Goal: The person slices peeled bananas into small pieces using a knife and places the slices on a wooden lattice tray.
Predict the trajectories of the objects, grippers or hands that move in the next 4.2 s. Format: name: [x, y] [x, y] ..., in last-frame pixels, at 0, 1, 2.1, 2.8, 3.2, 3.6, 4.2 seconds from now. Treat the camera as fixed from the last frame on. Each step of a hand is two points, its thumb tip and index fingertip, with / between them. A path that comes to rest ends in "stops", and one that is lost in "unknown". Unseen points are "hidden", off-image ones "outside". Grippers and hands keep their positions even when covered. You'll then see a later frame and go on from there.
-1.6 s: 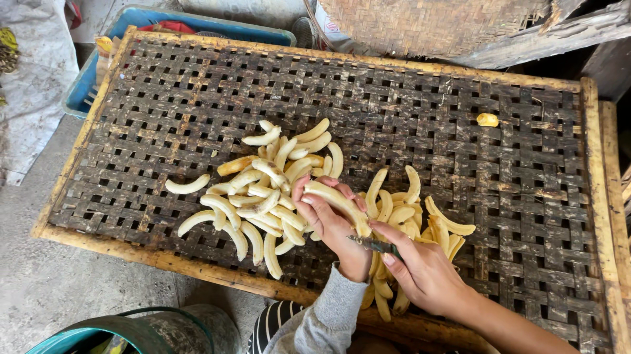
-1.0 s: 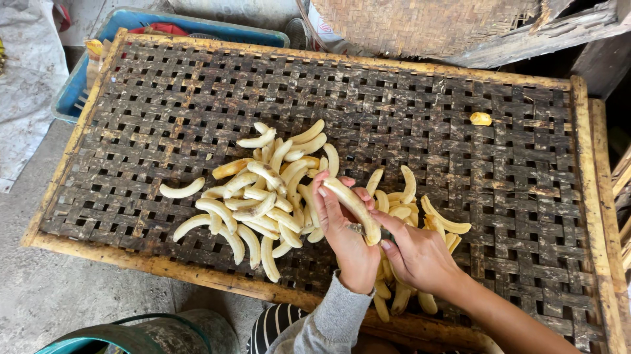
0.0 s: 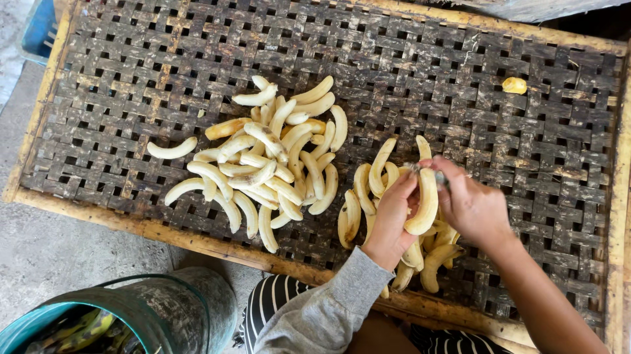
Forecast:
small knife with teal handle: [438, 177] [428, 178] [395, 199] [410, 175] [455, 151] [460, 150] [408, 206]
peeled banana: hidden [362, 157] [376, 174] [403, 190] [417, 166] hidden hidden
peeled banana: [329, 190] [329, 190] [329, 190] [329, 190] [329, 190] [337, 184] [352, 172]
left hand: [413, 176]/[423, 167] [356, 156]/[339, 119] [348, 148]/[357, 140] [388, 163]/[400, 155] [399, 171]/[388, 154] [337, 180]/[331, 168] [320, 159]/[321, 138]
right hand: [439, 181]/[443, 157] [425, 189]/[416, 164] [399, 209]/[396, 181] [413, 182]/[410, 159] [446, 154]/[459, 128] [453, 157]/[478, 123] [409, 213]/[393, 189]

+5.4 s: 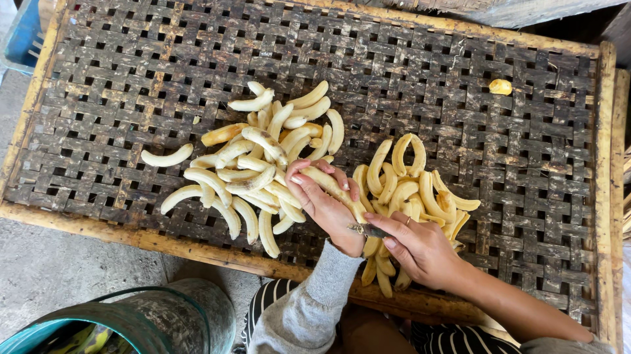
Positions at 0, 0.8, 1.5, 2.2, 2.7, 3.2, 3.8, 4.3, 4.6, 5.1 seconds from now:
small knife with teal handle: [379, 232] [384, 215] [442, 160] [450, 174] [414, 205] [411, 224] [379, 230] [377, 225] [381, 218] [392, 202]
peeled banana: [335, 191] [371, 209] [416, 203] hidden hidden hidden hidden hidden hidden hidden
peeled banana: [314, 174] [314, 174] [314, 174] [335, 160] [383, 161] [368, 166] [342, 188] [352, 199] [364, 206] [383, 217]
left hand: [295, 174]/[307, 162] [337, 173]/[353, 175] [412, 168]/[398, 145] [327, 177]/[319, 156] [377, 168]/[358, 121] [351, 149]/[368, 134] [295, 170]/[317, 167] [312, 175]/[328, 175] [330, 176]/[344, 178] [367, 177]/[379, 184]
right hand: [386, 240]/[371, 218] [389, 225]/[379, 201] [446, 168]/[447, 151] [447, 178]/[458, 150] [416, 211]/[409, 183] [418, 218]/[394, 199] [385, 239]/[374, 210] [384, 236]/[374, 208] [388, 227]/[377, 202] [396, 211]/[387, 187]

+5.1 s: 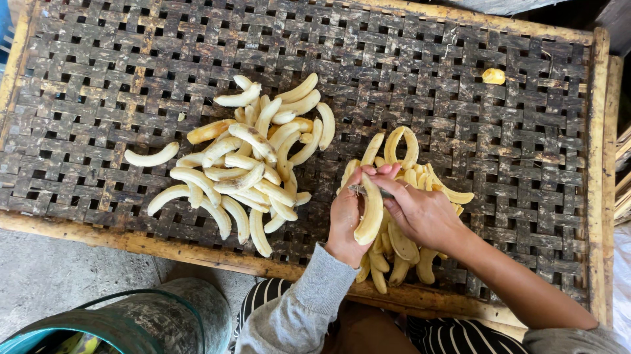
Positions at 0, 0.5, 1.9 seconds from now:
small knife with teal handle: [383, 194] [387, 181] [371, 54]
small yellow fruit piece: [493, 77] [493, 77] [344, 56]
left hand: [357, 168]/[369, 176] [365, 170]/[380, 164] [244, 140]/[228, 132]
right hand: [387, 203]/[377, 179] [389, 187]/[386, 165] [344, 73]/[353, 59]

